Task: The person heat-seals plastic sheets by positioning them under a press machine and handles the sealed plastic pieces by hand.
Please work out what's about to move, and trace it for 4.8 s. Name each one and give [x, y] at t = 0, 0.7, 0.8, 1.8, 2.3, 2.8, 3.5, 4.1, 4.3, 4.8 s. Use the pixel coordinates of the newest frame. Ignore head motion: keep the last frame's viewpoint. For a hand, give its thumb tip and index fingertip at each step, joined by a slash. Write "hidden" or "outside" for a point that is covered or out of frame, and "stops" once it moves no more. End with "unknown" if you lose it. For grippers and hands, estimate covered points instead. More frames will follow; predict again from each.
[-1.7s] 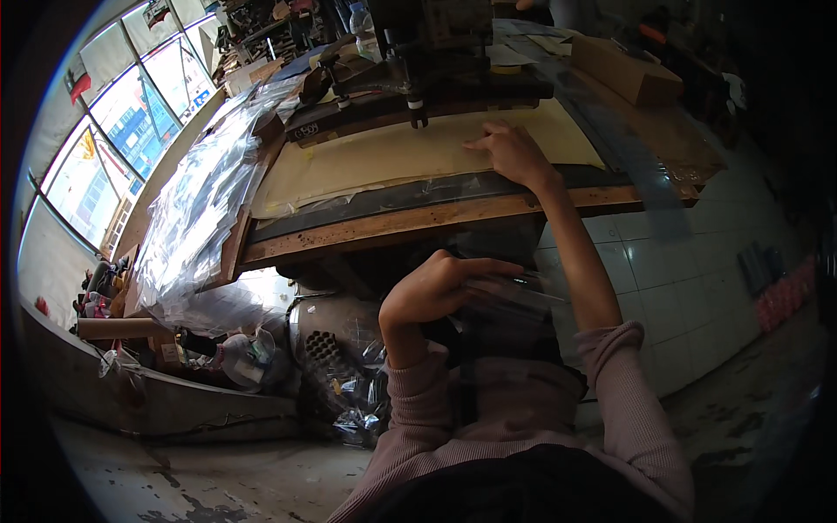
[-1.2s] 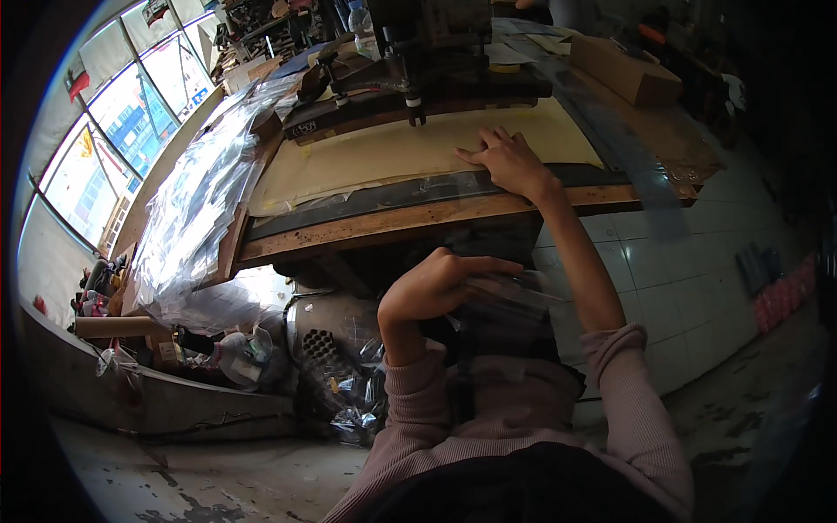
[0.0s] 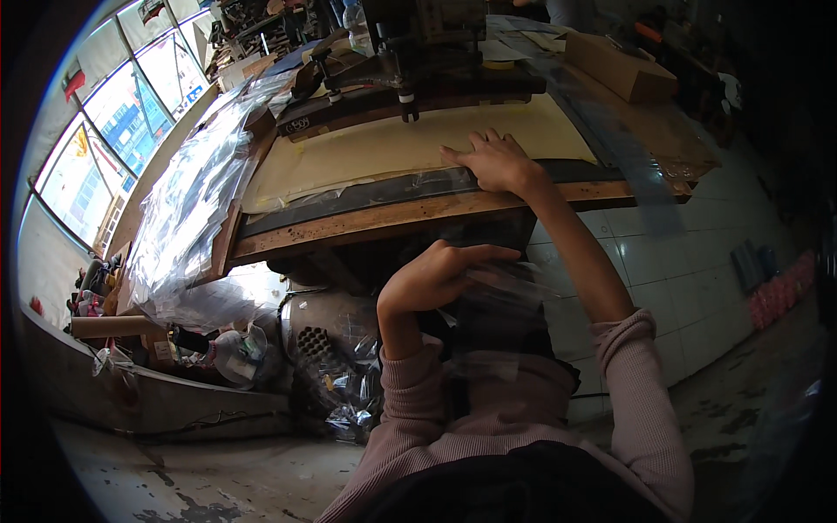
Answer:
clear plastic sheet: [487, 241] [487, 244] [487, 244] [485, 242] [483, 238] [482, 217] [478, 208] stops
left hand: [478, 285]/[517, 252] [473, 287]/[506, 254] [474, 288]/[506, 254] [453, 284]/[497, 250] [462, 283]/[495, 244] [473, 226]/[477, 202] [459, 208]/[464, 198] stops
right hand: [480, 168]/[444, 149] [471, 171]/[471, 161] [471, 171]/[470, 160] [464, 171]/[450, 150] [458, 206]/[480, 168] [448, 161]/[465, 131] [449, 160]/[471, 141] stops

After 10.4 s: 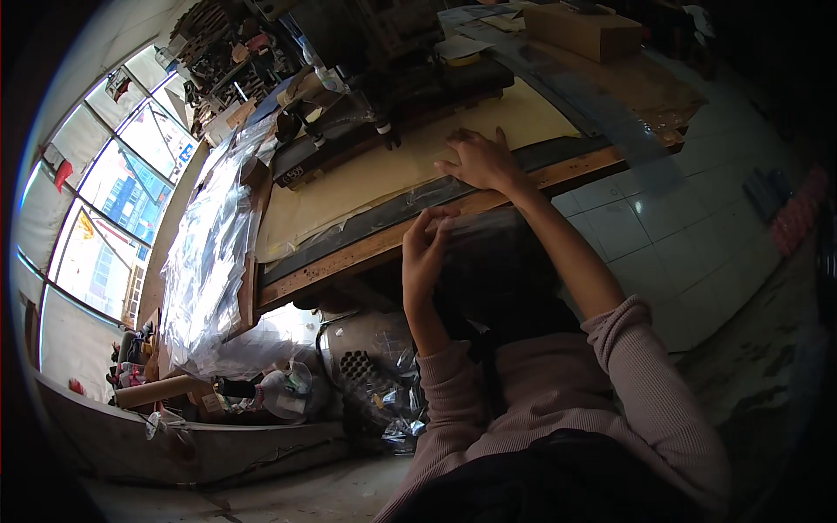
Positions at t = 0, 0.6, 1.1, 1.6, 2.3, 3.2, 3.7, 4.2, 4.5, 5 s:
clear plastic sheet: [481, 213] [482, 213] [482, 212] [481, 211] [480, 211] [488, 242] [476, 228] [471, 273] [455, 285] [455, 260]
left hand: [452, 219]/[456, 215] [451, 218]/[456, 215] [451, 219]/[455, 215] [451, 220]/[457, 216] [452, 220]/[456, 213] [473, 263]/[476, 234] [458, 271]/[464, 248] [438, 317]/[449, 298] [417, 244]/[431, 242] [412, 225]/[429, 225]
right hand: [441, 164]/[451, 136] [441, 164]/[451, 136] [441, 164]/[451, 136] [440, 163]/[452, 136] [443, 161]/[452, 138] [466, 146]/[464, 131] [456, 93]/[454, 105] [476, 214]/[472, 210] [521, 271]/[503, 213] [486, 246]/[469, 207]

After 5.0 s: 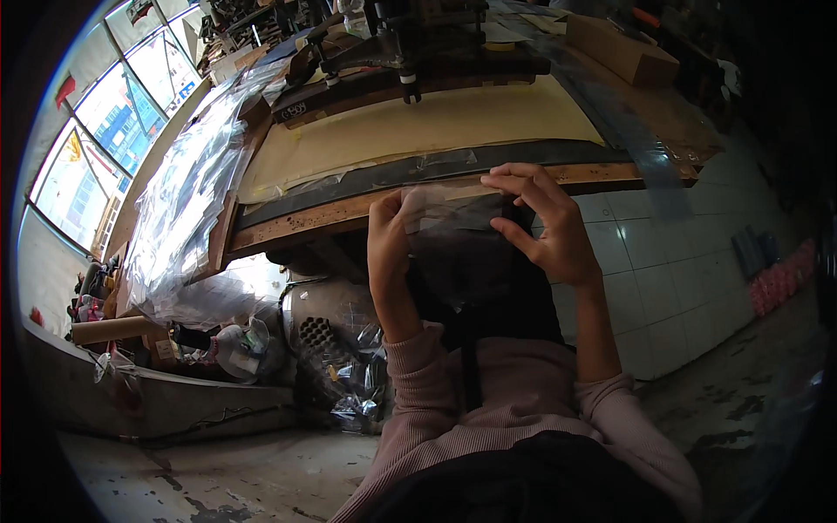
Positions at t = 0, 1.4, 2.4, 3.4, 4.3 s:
clear plastic sheet: [458, 235] [446, 271] [489, 202] [489, 186] [481, 187]
left hand: [419, 190]/[435, 194] [341, 291]/[356, 286] [463, 259]/[456, 259] [457, 201]/[489, 159] [483, 193]/[469, 142]
right hand: [496, 227]/[488, 182] [590, 215]/[566, 202] [479, 86]/[473, 85] [480, 114]/[481, 101] [482, 106]/[473, 91]

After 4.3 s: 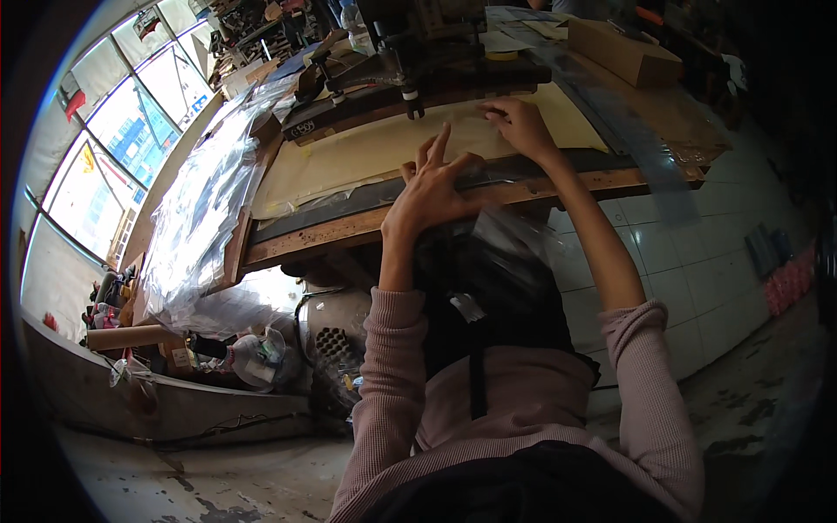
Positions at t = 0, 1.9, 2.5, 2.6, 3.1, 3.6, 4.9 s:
left hand: [489, 204]/[474, 154] [472, 212]/[477, 170] [471, 213]/[476, 171] [471, 212]/[476, 171] [471, 212]/[474, 170] [474, 213]/[474, 173] [482, 217]/[477, 159]
right hand: [487, 117]/[478, 103] [483, 128]/[477, 116] [479, 127]/[476, 121] [480, 128]/[475, 123] [482, 124]/[483, 122] [484, 126]/[487, 125] [489, 157]/[478, 154]

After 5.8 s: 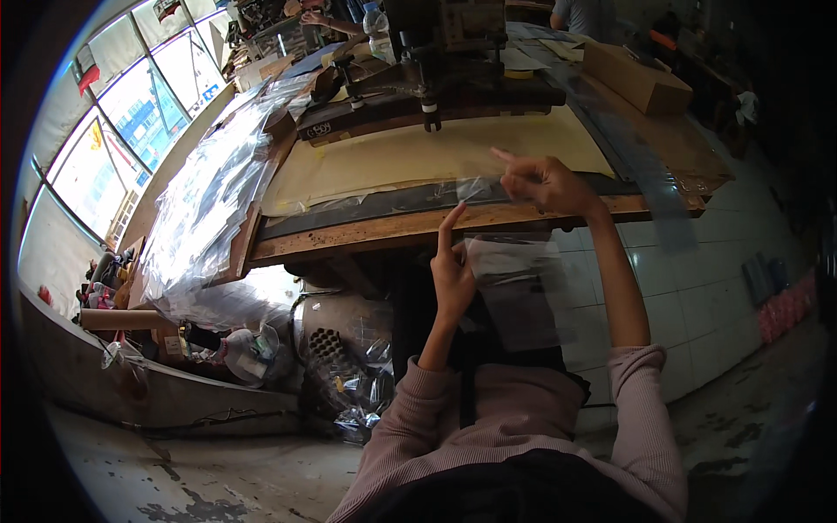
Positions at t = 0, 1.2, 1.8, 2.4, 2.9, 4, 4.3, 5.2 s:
clear plastic sheet: [505, 241] [495, 216] [493, 214] [493, 214] [494, 213] [482, 215] stops
left hand: [481, 240]/[456, 205] [493, 247]/[455, 202] [488, 242]/[457, 202] [492, 245]/[461, 205] [488, 239]/[464, 201] [468, 234]/[473, 178] [454, 231]/[471, 178] [447, 226]/[467, 185]
right hand: [506, 185]/[512, 196] [458, 180]/[484, 145] [457, 179]/[481, 145] unknown

